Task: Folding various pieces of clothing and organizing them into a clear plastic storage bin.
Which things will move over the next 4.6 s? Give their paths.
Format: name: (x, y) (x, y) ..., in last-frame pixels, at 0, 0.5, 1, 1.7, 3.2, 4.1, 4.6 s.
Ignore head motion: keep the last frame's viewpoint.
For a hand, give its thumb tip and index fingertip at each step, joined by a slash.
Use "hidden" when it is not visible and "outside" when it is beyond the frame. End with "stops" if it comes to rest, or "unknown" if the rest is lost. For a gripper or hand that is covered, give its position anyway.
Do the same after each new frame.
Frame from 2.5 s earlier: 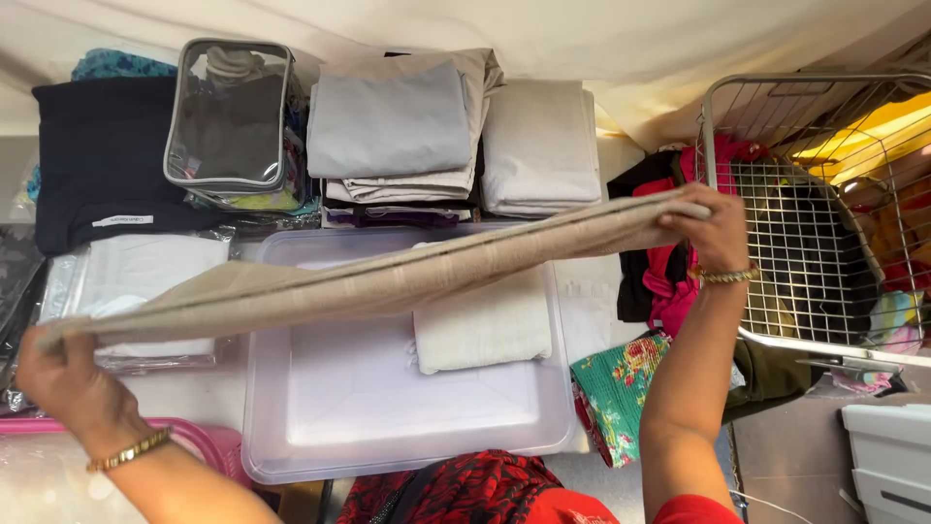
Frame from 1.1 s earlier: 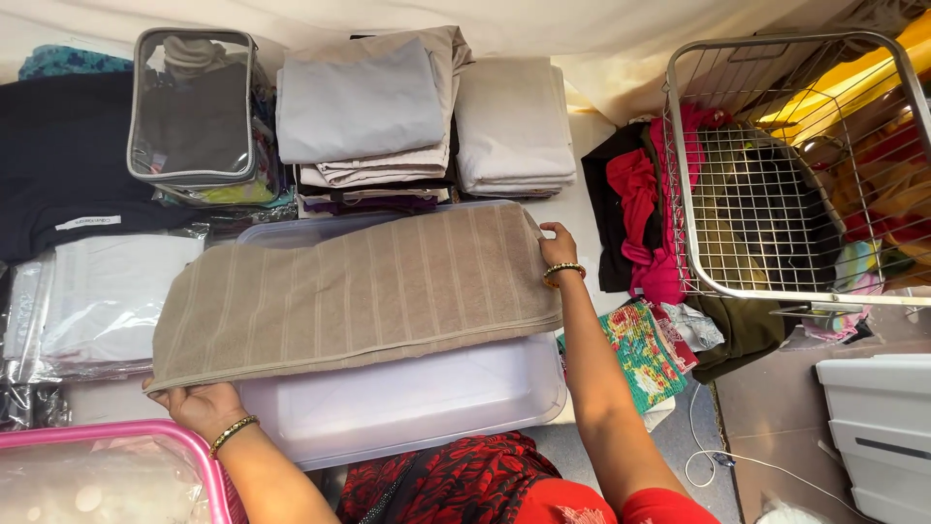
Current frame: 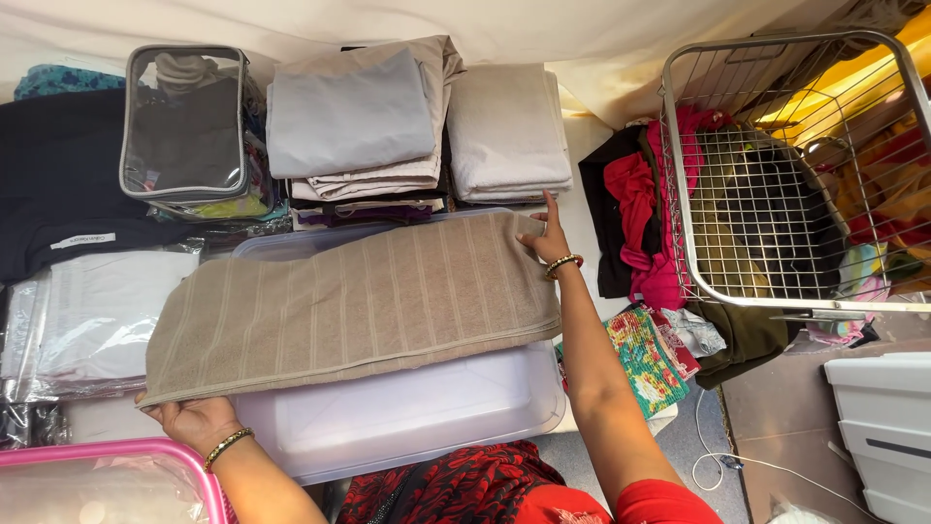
tan ribbed towel: (356, 306) (368, 296) (442, 286) (418, 292) (423, 295) (428, 294) (482, 280)
left hand: (162, 387)/(144, 391) (196, 372)/(171, 368) (386, 354)/(390, 345) (340, 371)/(342, 340) (336, 340)/(321, 309) (341, 338)/(320, 299) (483, 304)/(472, 265)
right hand: (526, 229)/(556, 185) (571, 257)/(578, 236) (401, 310)/(406, 277) (376, 256)/(370, 233) (367, 260)/(388, 225) (412, 257)/(415, 223) (525, 251)/(514, 252)

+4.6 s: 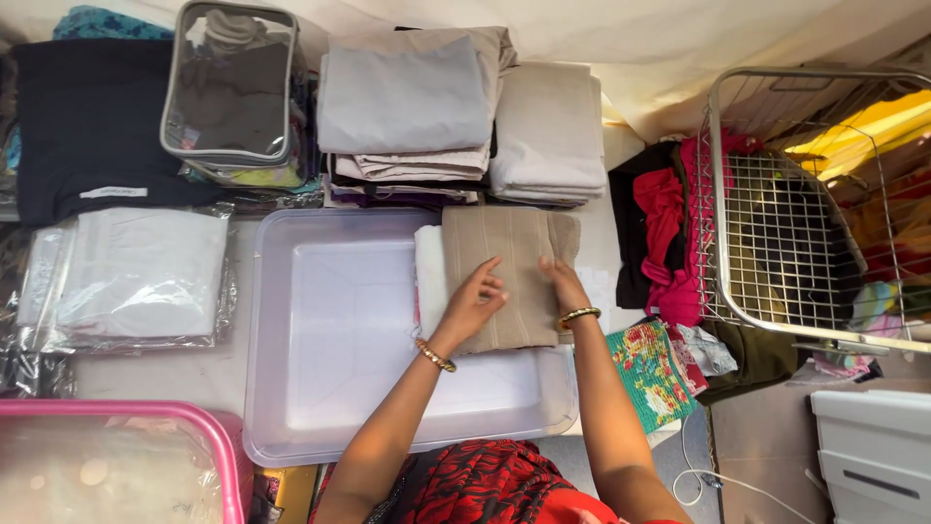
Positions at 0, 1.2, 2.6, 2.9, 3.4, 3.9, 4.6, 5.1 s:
tan ribbed towel: (506, 274) (535, 262) (508, 272) (506, 271) (506, 258) (506, 258) (506, 258) hidden
white folded towel: (548, 131) (548, 131) (548, 131) (548, 131) (548, 131) (548, 131) (640, 114) (533, 257)
left hand: (507, 299)/(499, 258) (503, 288)/(470, 256) (455, 300)/(445, 253) (452, 278)/(451, 251) (525, 274)/(516, 234) (547, 300)/(544, 258) (542, 289)/(537, 247) (405, 281)/(428, 224)
right hand: (553, 249)/(539, 248) (572, 267)/(574, 268) (559, 317)/(538, 301) (547, 309)/(553, 270) (555, 217)/(563, 192) (550, 181)/(543, 149) (700, 102)/(711, 66) (627, 240)/(622, 227)

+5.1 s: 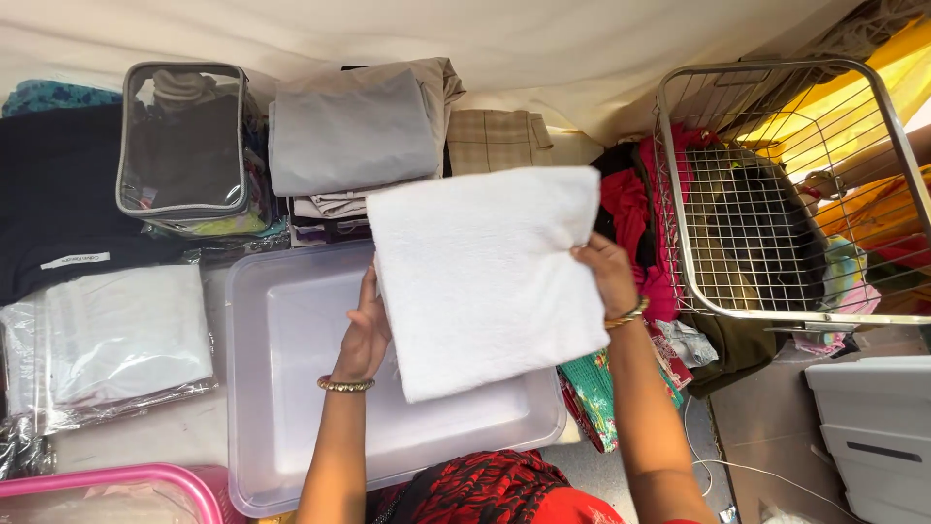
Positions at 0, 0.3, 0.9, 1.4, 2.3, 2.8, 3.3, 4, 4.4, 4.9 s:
white folded towel: (487, 277) (466, 293) (457, 284) (457, 284) (457, 284) (457, 284) hidden hidden hidden hidden
folded striped and plaid towels: (498, 143) (498, 143) (498, 143) (498, 143) (486, 148) (519, 115) (515, 238) (474, 289) (467, 286) (467, 286)
left hand: (356, 315)/(380, 257) (414, 308)/(377, 276) (472, 291)/(462, 255) (495, 302)/(490, 266) (492, 300)/(488, 264) (493, 299)/(486, 262) (436, 299)/(391, 208) (488, 271)/(490, 228) (496, 261)/(478, 217) (491, 261)/(478, 228)
right hand: (573, 249)/(568, 237) (529, 270)/(530, 254) (476, 287)/(470, 256) (484, 221)/(473, 179) (491, 200)/(473, 174) (550, 106)/(548, 69) (573, 218)/(562, 206) (473, 309)/(472, 262) (519, 238)/(513, 212) (481, 285)/(478, 232)

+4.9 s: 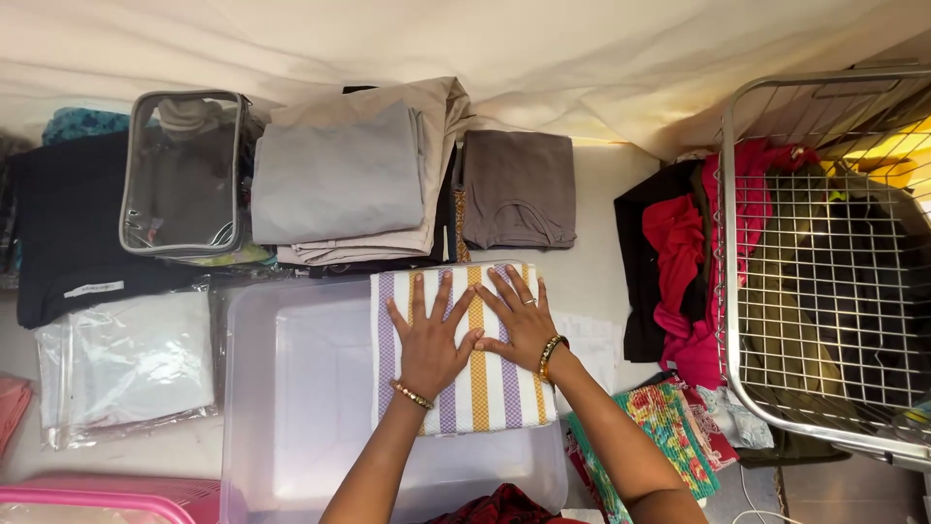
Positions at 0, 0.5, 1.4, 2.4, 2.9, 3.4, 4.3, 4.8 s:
light blue-grey folded cloth: (337, 176) (337, 176) (298, 280) outside outside outside (458, 510) outside
green floral cloth: (658, 441) (658, 441) (658, 441) (658, 441) (658, 441) (658, 441) (658, 441) (634, 432)
left hand: (481, 328)/(472, 288) (466, 326)/(456, 288) (332, 269)/(361, 254) (212, 474)/(248, 443) (277, 471)/(303, 435) (397, 479)/(377, 438) (451, 471)/(478, 447) (586, 464)/(601, 450)
right hand: (472, 348)/(477, 285) (472, 330)/(474, 278) (356, 322)/(324, 313) (317, 453)/(315, 433) (264, 514)/(277, 455) (447, 497)/(418, 477) (515, 431)/(518, 403) (642, 478)/(689, 477)

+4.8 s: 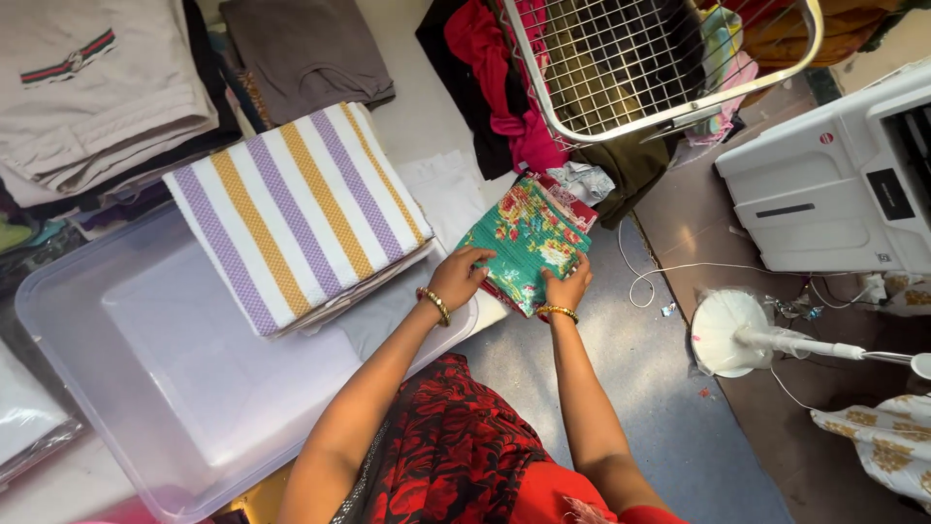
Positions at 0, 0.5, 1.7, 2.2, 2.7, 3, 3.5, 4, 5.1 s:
green floral cloth: (524, 243) (531, 246) (511, 249) (555, 229) (526, 229) (534, 226) (526, 215) (565, 277) (532, 225)
left hand: (485, 271)/(493, 254) (506, 229)/(502, 220) (524, 265)/(531, 243) (472, 212)/(492, 184) (493, 254)/(518, 214) (475, 199)/(477, 206) (552, 270)/(571, 228) (544, 272)/(629, 202) (501, 232)/(497, 216)
right hand: (541, 271)/(573, 249) (546, 262)/(556, 250) (539, 233)/(552, 218) (619, 246)/(630, 226) (591, 249)/(598, 243) (605, 243)/(622, 233) (549, 225)/(558, 201) (607, 276)/(582, 235) (576, 233)/(591, 212)

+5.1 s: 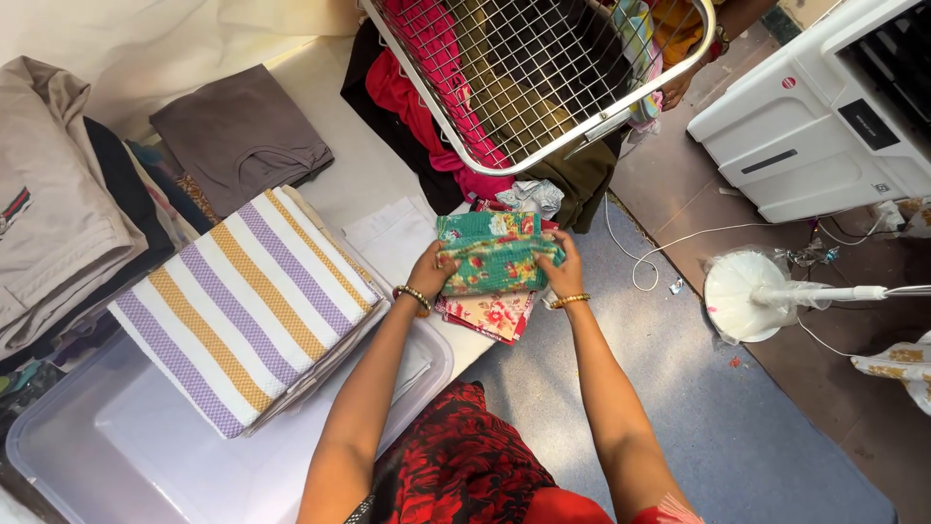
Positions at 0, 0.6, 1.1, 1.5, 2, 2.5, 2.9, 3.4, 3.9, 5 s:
green floral cloth: (492, 255) (489, 256) (492, 275) (491, 253) (491, 262) (424, 358) (360, 384) (360, 372) stops
left hand: (464, 268)/(457, 252) (470, 294)/(471, 271) (455, 307)/(462, 286) (451, 241)/(444, 240) (464, 261)/(489, 208) (388, 373)/(352, 337) (317, 393)/(300, 392) (365, 396)/(350, 373) (180, 461)/(174, 451) (67, 489)/outside
right hand: (535, 255)/(545, 232) (516, 280)/(529, 252) (529, 307)/(528, 286) (522, 238)/(536, 227) (526, 262)/(528, 241) (456, 300)/(470, 269) (378, 334)/(376, 317) (386, 367)/(367, 360) (398, 305)/(394, 274) (391, 292)/(386, 270)

